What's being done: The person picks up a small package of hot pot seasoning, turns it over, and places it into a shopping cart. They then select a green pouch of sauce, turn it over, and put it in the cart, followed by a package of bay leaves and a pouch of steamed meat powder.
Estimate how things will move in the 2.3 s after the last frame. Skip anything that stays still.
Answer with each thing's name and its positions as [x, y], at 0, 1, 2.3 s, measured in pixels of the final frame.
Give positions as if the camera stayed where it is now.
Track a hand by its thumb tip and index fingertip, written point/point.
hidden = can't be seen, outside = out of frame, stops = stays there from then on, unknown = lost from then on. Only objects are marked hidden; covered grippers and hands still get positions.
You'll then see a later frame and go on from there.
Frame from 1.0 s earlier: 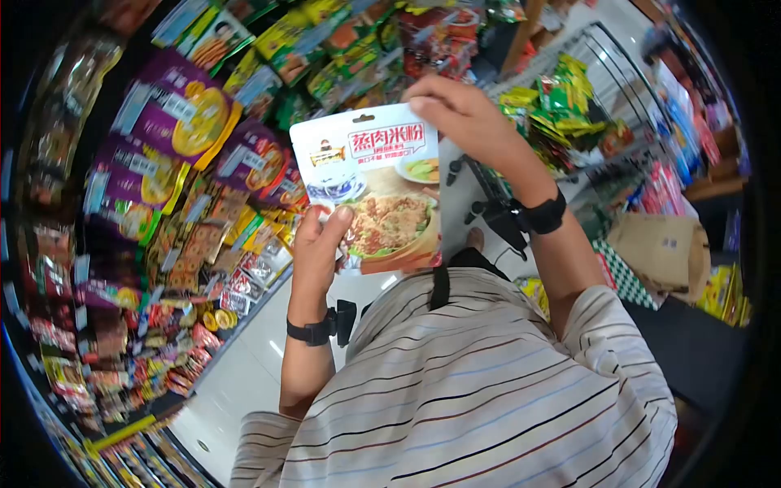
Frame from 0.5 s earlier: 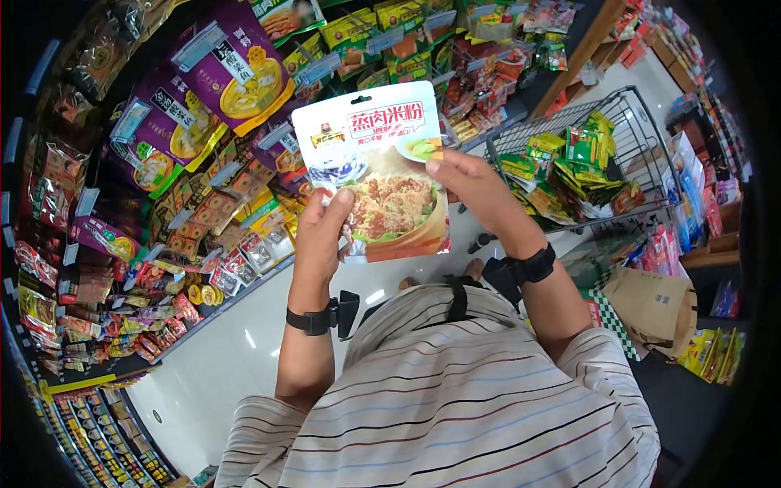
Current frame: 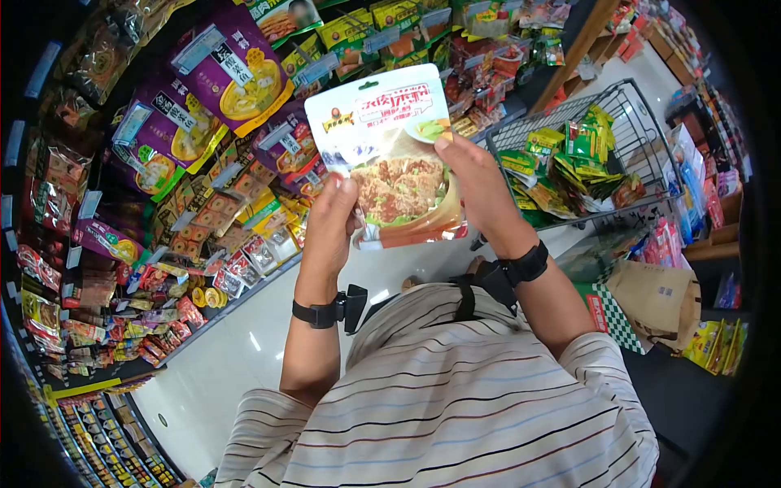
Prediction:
white pouch of steamed meat powder: [388, 159] [337, 182] [477, 269]
left hand: [350, 180]/[359, 177] [298, 217]/[306, 228] [461, 317]/[452, 324]
right hand: [442, 140]/[421, 136] [392, 194]/[372, 190] [505, 275]/[488, 273]

